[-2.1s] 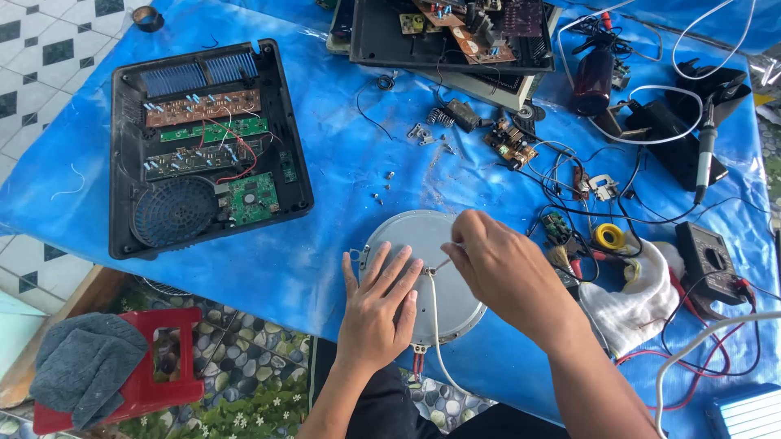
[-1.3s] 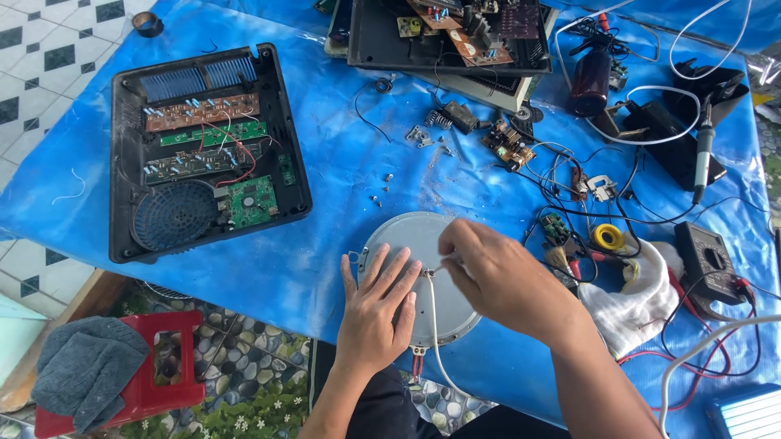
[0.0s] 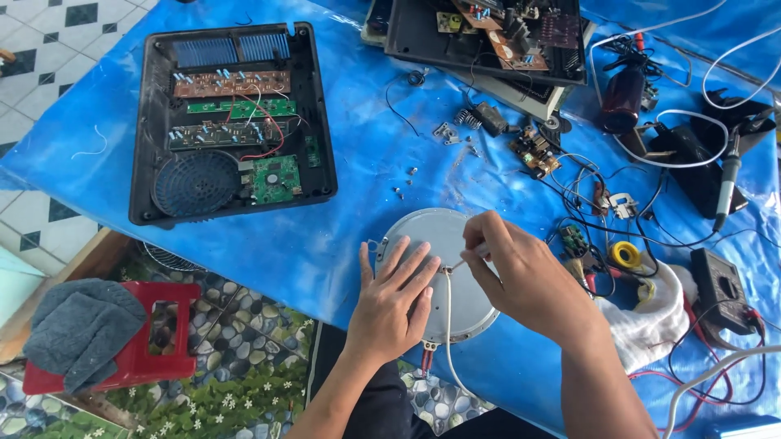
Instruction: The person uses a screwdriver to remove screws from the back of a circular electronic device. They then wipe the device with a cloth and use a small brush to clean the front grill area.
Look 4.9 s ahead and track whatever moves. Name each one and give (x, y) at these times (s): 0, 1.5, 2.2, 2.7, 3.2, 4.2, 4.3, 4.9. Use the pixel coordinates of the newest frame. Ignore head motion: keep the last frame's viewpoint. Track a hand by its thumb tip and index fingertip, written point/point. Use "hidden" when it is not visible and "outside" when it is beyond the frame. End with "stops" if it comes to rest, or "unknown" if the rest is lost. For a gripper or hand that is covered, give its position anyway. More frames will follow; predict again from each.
small thin screwdriver: (467, 260) (503, 266) (505, 261) (494, 258) (498, 256) (480, 263) (480, 263) (501, 260)
right hand: (464, 258)/(471, 247) (461, 277)/(455, 266) (447, 281)/(450, 269) (446, 277)/(453, 266) (451, 280)/(450, 272) (446, 278)/(446, 269) (447, 278)/(448, 270) (451, 271)/(453, 268)

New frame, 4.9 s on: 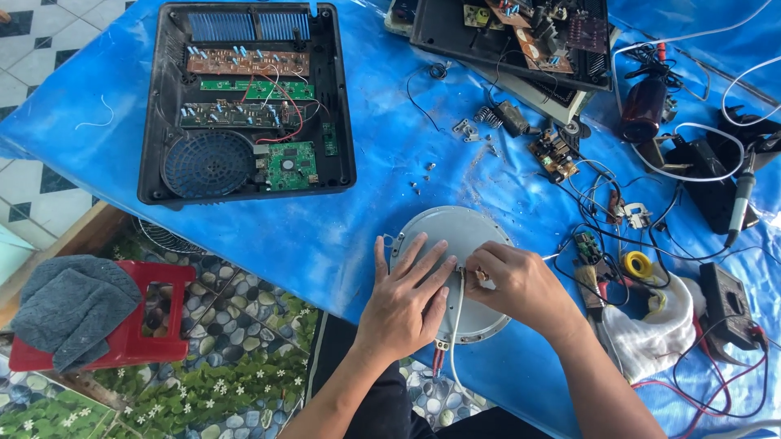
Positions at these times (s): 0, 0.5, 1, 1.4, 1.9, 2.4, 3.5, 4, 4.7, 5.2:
small thin screwdriver: (522, 265) (518, 269) (505, 265) (473, 184) (497, 171) (473, 249) (476, 255) (471, 254) (465, 257) hidden
tiny metal screw: (465, 268) (466, 268) (467, 270) (440, 182) (430, 171) (430, 171) (430, 171) (430, 171) hidden hidden
left hand: (447, 291)/(454, 264) (448, 291)/(455, 262) (448, 292)/(455, 263) (446, 291)/(456, 263) (441, 292)/(451, 267) (465, 330)/(471, 296) (459, 325)/(473, 295) (459, 325)/(473, 295) (459, 321)/(473, 291) (460, 321)/(479, 289)
right hand: (469, 272)/(472, 269) (467, 279)/(466, 272) (469, 277)/(470, 273) (438, 183)/(439, 184) (472, 157)/(465, 150) (485, 204)/(465, 214) (497, 212)/(490, 238) (481, 210)/(468, 233) (474, 212)/(486, 246) (474, 215)/(461, 250)

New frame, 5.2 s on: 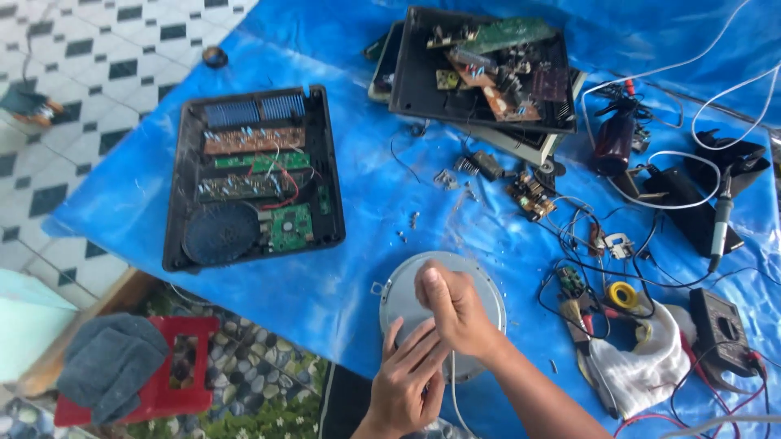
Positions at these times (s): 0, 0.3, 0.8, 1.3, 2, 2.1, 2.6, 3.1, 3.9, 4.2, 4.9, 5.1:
small thin screwdriver: hidden hidden hidden (445, 303) (438, 305) (440, 304) (446, 301) (444, 298) (442, 299) (441, 299) (470, 270) (457, 290)
right hand: (430, 275)/(426, 304) (438, 268)/(457, 302) (438, 286)/(447, 292) (436, 294)/(451, 274) (442, 295)/(437, 298) (434, 292)/(450, 278) (442, 293)/(446, 295) (435, 301)/(442, 280) (437, 293)/(440, 285) (436, 294)/(438, 286) (449, 279)/(453, 274) (440, 306)/(443, 289)

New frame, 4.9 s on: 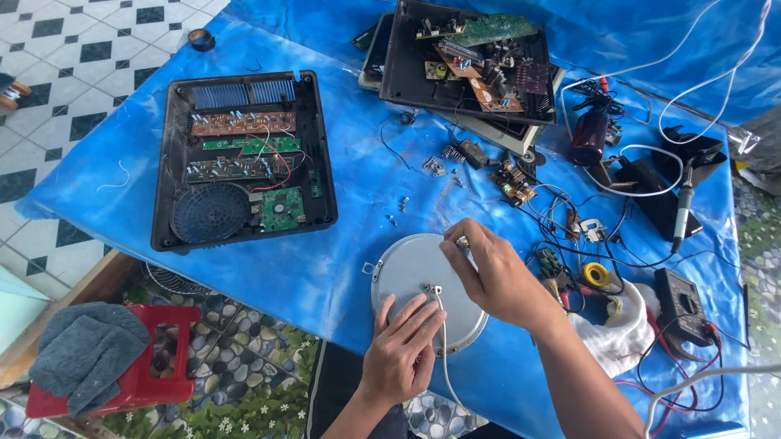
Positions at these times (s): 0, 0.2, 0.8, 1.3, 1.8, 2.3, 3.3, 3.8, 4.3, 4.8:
small thin screwdriver: (464, 243) (448, 266) (485, 278) (483, 278) (487, 279) (482, 278) (472, 230) (457, 238) (501, 285) (500, 282)
tiny metal screw: (426, 288) (426, 288) (425, 290) (424, 294) (425, 291) (425, 291) (418, 219) hidden hidden hidden
right hand: (445, 250)/(448, 247) (433, 281)/(435, 266) (424, 295)/(425, 288) (421, 289)/(428, 289) (427, 286)/(433, 287) (429, 296)/(431, 293) (417, 217)/(416, 219) (428, 240)/(426, 237) (437, 293)/(440, 291) (441, 291)/(441, 289)

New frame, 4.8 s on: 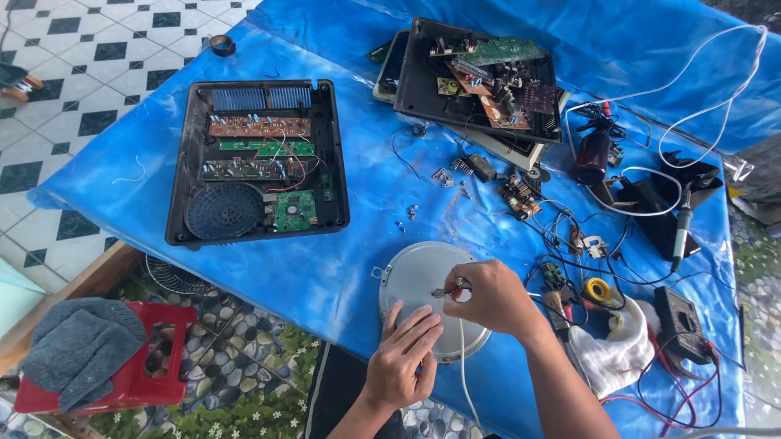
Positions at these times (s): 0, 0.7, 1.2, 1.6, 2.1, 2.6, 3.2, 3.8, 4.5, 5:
round grey panel light: (437, 302) (437, 302) (437, 302) (437, 302) (437, 302) (437, 302) (436, 300) (467, 320) stops
small thin screwdriver: (506, 291) (535, 247) (539, 254) hidden hidden hidden (488, 272) (538, 287) (452, 247) (453, 246)
short white cable with metal clamp: (463, 357) (498, 312) (499, 307) (504, 310) (510, 313) (529, 303) (529, 280) stops
left hand: (432, 349)/(442, 329) (432, 348)/(445, 328) (431, 348)/(446, 327) (434, 348)/(447, 326) (434, 346)/(446, 326) (434, 346)/(446, 326) (413, 319)/(375, 285) (435, 288)/(428, 265) (440, 297)/(420, 261) (441, 295)/(430, 261)
right hand: (448, 298)/(448, 296) (511, 248)/(519, 247) (512, 252)/(523, 252) (518, 255)/(519, 250) (514, 254)/(515, 253) (541, 249)/(548, 250) (459, 275)/(468, 252) (509, 289)/(520, 296) (468, 213)/(464, 238) (474, 215)/(469, 238)

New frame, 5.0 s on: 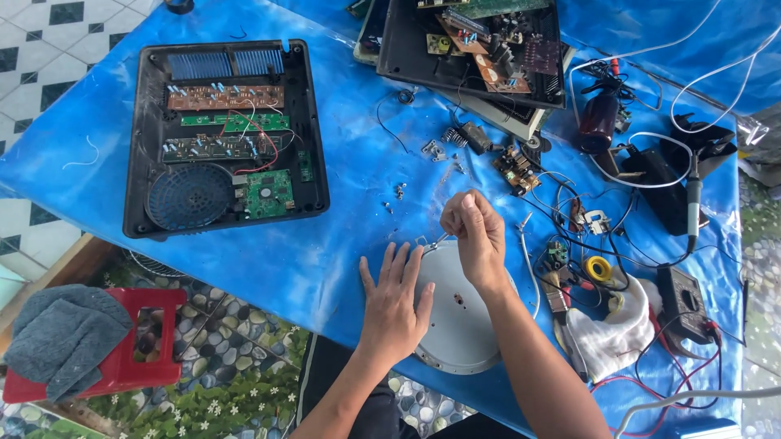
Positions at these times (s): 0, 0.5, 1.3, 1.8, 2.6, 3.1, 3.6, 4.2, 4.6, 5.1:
small thin screwdriver: (444, 235) (441, 237) (436, 240) (439, 237) (444, 235) (441, 236) (445, 232) (442, 231) (445, 233) (475, 206)
right hand: (468, 200)/(462, 226) (467, 205)/(455, 221) (457, 204)/(463, 236) (439, 232)/(439, 223) (449, 223)/(450, 216) (442, 238)/(438, 230) (448, 225)/(450, 212) (436, 236)/(441, 216) (445, 232)/(440, 215) (461, 201)/(458, 195)

